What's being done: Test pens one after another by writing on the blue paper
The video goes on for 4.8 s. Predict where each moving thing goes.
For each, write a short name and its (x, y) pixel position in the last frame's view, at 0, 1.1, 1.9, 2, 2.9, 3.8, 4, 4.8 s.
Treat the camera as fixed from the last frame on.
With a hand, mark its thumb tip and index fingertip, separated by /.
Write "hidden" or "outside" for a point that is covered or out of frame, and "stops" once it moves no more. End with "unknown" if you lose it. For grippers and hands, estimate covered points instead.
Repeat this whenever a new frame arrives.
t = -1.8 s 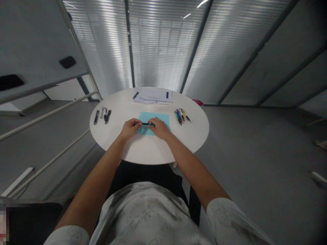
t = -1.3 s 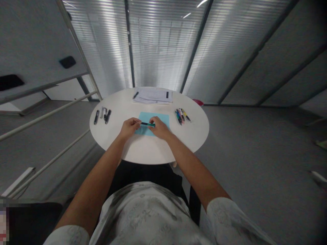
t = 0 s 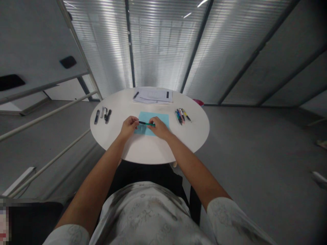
green pen with black grip: (147, 124) (147, 123) (146, 123) (146, 123) (146, 121) (150, 119) (151, 118) (163, 116)
left hand: (139, 122)/(138, 121) (138, 121)/(136, 122) (136, 120)/(135, 120) (136, 119)/(135, 120) (135, 118)/(133, 121) (142, 125)/(140, 123) (143, 125)/(141, 124) (142, 131)/(144, 128)
right hand: (149, 126)/(149, 124) (149, 126)/(149, 124) (149, 125)/(150, 122) (149, 126)/(150, 122) (150, 123)/(151, 123) (163, 109)/(156, 115) (163, 109)/(153, 116) (176, 107)/(167, 115)

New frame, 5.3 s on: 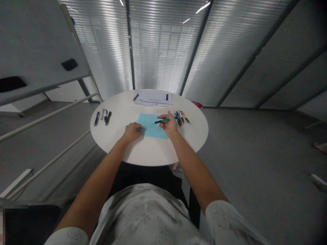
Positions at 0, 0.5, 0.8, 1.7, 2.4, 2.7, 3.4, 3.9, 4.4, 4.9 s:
green pen with black grip: (161, 121) (164, 119) (167, 118) (164, 119) (164, 123) (164, 123) (169, 119) (173, 117) (174, 118) (175, 120)
right hand: (171, 109)/(163, 117) (157, 117)/(159, 120) (162, 117)/(161, 122) (161, 118)/(160, 122) stops

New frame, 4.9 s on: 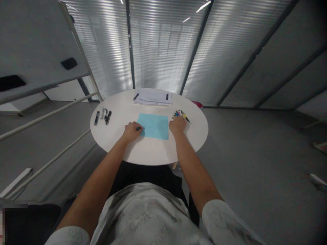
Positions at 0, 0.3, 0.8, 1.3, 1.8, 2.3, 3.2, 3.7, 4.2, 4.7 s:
black pen: (108, 117) (108, 117) (110, 116) (111, 115) (117, 117) (129, 114) (149, 120) stops
left hand: (141, 129)/(143, 129) (141, 129)/(142, 129) (121, 118)/(120, 115) (116, 122)/(114, 122) (115, 122)/(114, 120) (124, 117)/(125, 117) (139, 119)/(140, 121) stops
right hand: (174, 121)/(172, 119) (159, 125)/(157, 125) (159, 125)/(156, 125) (159, 125)/(156, 125) (159, 125)/(156, 125) (159, 123)/(157, 121) (158, 116)/(157, 119) (159, 116)/(158, 118) stops

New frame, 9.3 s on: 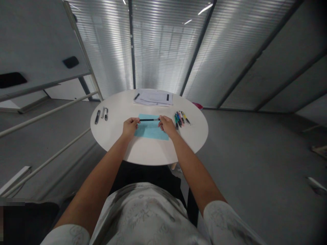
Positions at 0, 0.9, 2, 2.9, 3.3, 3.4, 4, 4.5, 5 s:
black pen: (149, 120) (150, 120) (153, 119) (154, 119) (153, 119) (152, 121) (156, 119) (163, 117) (163, 119)
right hand: (159, 115)/(158, 120) (157, 118)/(158, 118) (157, 118)/(158, 119) (160, 119)/(160, 119) (158, 118)/(159, 119) (157, 119)/(159, 120) (161, 116)/(163, 115) (169, 112)/(171, 114) (166, 115)/(169, 112)

